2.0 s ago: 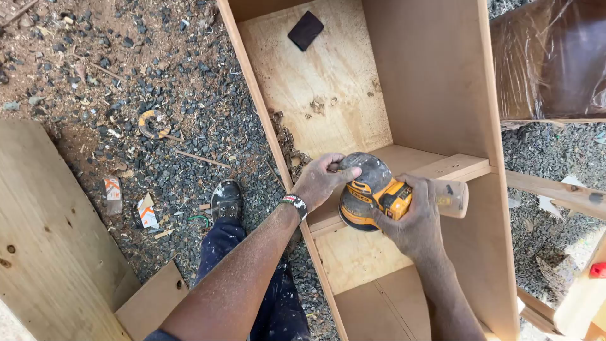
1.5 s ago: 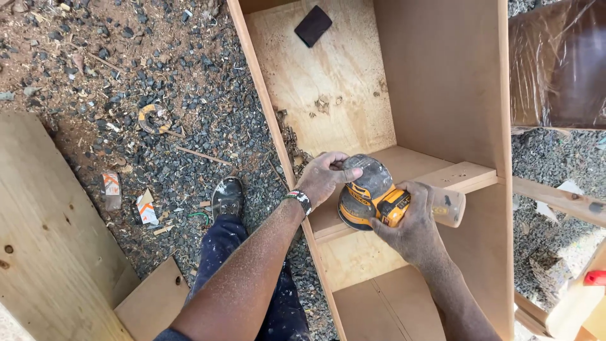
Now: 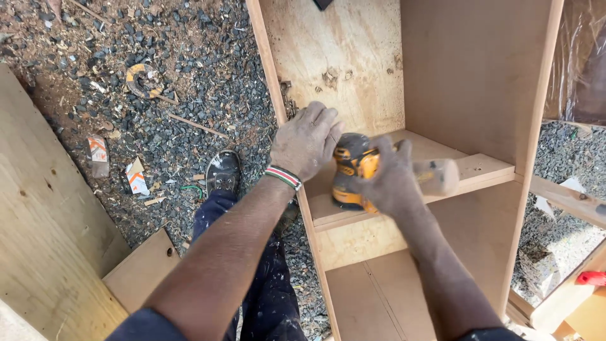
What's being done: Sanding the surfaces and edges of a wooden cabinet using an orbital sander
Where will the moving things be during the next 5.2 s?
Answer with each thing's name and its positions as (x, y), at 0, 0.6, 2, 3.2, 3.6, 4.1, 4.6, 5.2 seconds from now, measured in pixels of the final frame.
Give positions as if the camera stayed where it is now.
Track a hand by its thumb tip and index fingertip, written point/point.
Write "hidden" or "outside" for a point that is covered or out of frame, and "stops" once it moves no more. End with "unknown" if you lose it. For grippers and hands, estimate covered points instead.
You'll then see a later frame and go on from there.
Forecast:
orange and grey orbital sander: (362, 172) (381, 167) (422, 194) (523, 219) (474, 220) (521, 206) (395, 228) (504, 202)
left hand: (341, 127)/(336, 115) (348, 128)/(329, 119) (371, 164)/(373, 162) (399, 192)/(381, 181) (371, 184)/(355, 190) (367, 186)/(352, 191) (350, 161)/(361, 187) (371, 180)/(356, 190)
right hand: (349, 182)/(370, 151) (363, 177)/(386, 147) (403, 217)/(431, 196) (506, 225)/(572, 208) (464, 217)/(503, 211) (511, 207)/(571, 197) (371, 252)/(404, 219) (492, 198)/(542, 192)

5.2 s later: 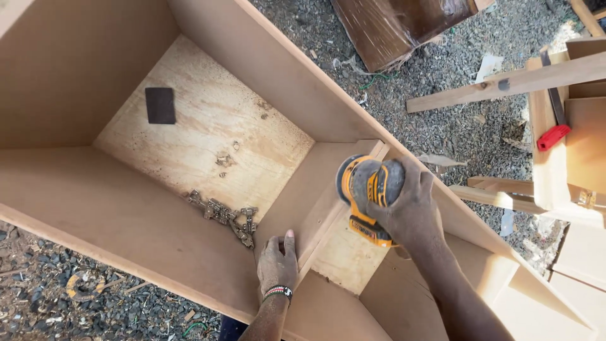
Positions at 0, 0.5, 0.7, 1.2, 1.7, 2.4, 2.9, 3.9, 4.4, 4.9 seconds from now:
orange and grey orbital sander: (371, 192) (363, 220) (363, 219) (356, 221) (357, 222) (367, 238) (387, 272) (373, 275) (339, 267) (335, 265)
left hand: (289, 230)/(289, 243) (286, 230)/(286, 243) (285, 230)/(286, 245) (292, 230)/(288, 242) (315, 245)/(297, 235) (331, 209)/(336, 209) (352, 251)/(356, 240) (347, 195)/(319, 178) (349, 178)/(335, 179) (361, 165)/(339, 173)
right hand: (358, 199)/(393, 160) (352, 238)/(385, 194) (352, 234)/(386, 190) (350, 239)/(379, 190) (349, 241)/(382, 188) (366, 257)/(404, 208) (389, 284)/(429, 250) (375, 287)/(405, 260) (351, 280)/(363, 253) (346, 273)/(357, 254)

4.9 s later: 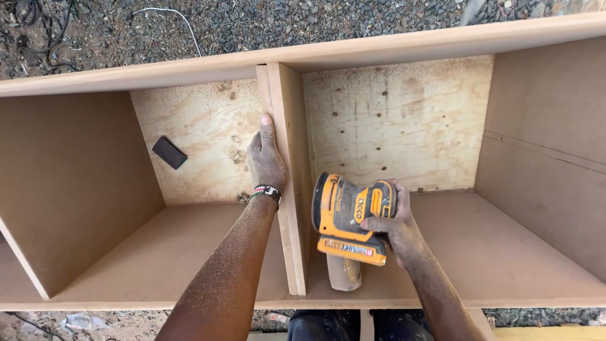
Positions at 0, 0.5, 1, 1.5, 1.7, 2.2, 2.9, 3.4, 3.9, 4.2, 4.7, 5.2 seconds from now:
orange and grey orbital sander: (351, 216) (344, 219) (335, 217) (330, 130) (334, 127) (339, 252) (349, 253) (361, 241) (319, 287) (308, 308) outside outside
left hand: (269, 114)/(282, 125) (267, 117)/(279, 127) (268, 115)/(279, 123) (270, 122)/(282, 135) (270, 122)/(282, 136) (268, 119)/(274, 149) (274, 161)/(280, 159) (279, 250)/(280, 231) (263, 288)/(282, 268) (270, 300)/(284, 312) outside outside
right hand: (360, 222)/(382, 184) (351, 223)/(368, 185) (342, 224)/(354, 181) (337, 131)/(359, 89) (341, 125)/(358, 95) (348, 236)/(352, 231) (360, 243)/(365, 230) (373, 258)/(389, 192) (336, 300)/(335, 226) (322, 323)/(290, 264) outside outside

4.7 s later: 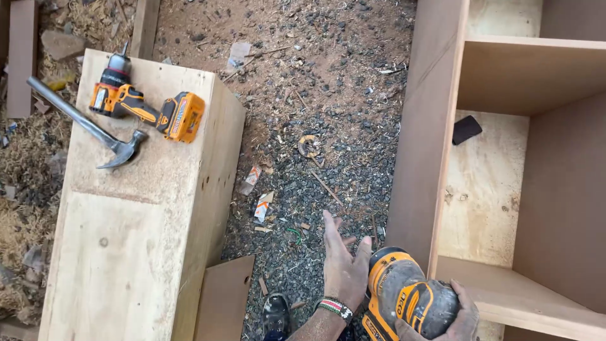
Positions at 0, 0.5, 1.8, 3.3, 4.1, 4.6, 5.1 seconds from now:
orange and grey orbital sander: (407, 298) (377, 338) (512, 334) (520, 333) outside outside outside
left hand: (368, 240)/(326, 210) (353, 283)/(368, 300) (461, 266)/(441, 258) (462, 270)/(443, 259) outside/(471, 332) (447, 270)/(442, 263) (450, 251)/(445, 246)
right hand: (396, 320)/(455, 281) outside/(436, 333) outside/(563, 332) (497, 339)/(564, 327) (510, 339)/(579, 340) (513, 338)/(575, 339) outside

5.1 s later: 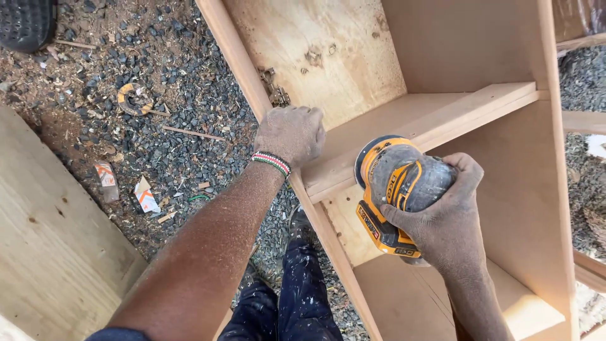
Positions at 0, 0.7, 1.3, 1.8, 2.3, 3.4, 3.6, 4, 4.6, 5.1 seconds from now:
orange and grey orbital sander: (401, 191) (348, 198) (350, 193) (355, 205) (380, 191) (467, 140) (394, 177) (422, 146) (346, 207) (523, 151)
left hand: (317, 127)/(312, 125) (323, 117)/(316, 115) (326, 116)/(316, 121) (326, 118)/(316, 123) (327, 117)/(316, 122) (325, 118)/(314, 120) (326, 117)/(315, 119) (324, 119)/(313, 121) stops
right hand: (381, 205)/(441, 164) (337, 222)/(371, 168) (344, 219)/(375, 162) (341, 229)/(387, 176) (364, 210)/(418, 155) (450, 146)/(516, 94) (374, 198)/(425, 146) (391, 159)/(459, 113) (329, 235)/(363, 184) (498, 152)/(578, 111)

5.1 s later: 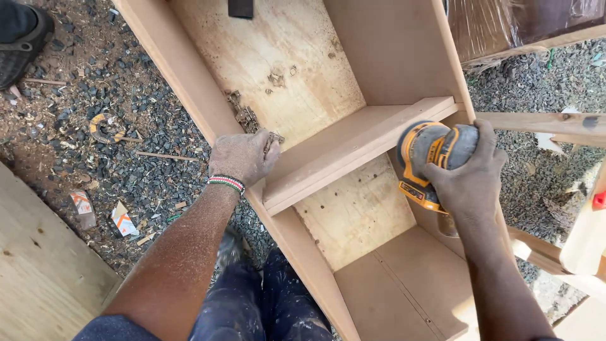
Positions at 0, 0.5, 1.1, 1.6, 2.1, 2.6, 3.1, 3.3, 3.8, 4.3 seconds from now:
orange and grey orbital sander: (434, 159) (316, 204) (361, 187) (356, 194) (349, 180) (406, 122) (432, 103) (381, 152) (437, 153) (413, 172)
left hand: (275, 142)/(265, 142) (302, 197)/(321, 188) (379, 174)/(387, 171) (359, 178)/(369, 176) (358, 169)/(362, 161) (419, 106)/(422, 106) (463, 91)/(454, 100) (404, 144)/(404, 141) (375, 83)/(384, 111) (362, 100)/(372, 123)
right hand: (414, 161)/(471, 124) (296, 237)/(302, 195) (357, 223)/(378, 192) (331, 227)/(348, 189) (318, 211)/(331, 180) (376, 146)/(398, 118) (421, 116)/(449, 95) (349, 179)/(378, 156) (439, 153)/(470, 162) (428, 163)/(428, 167)

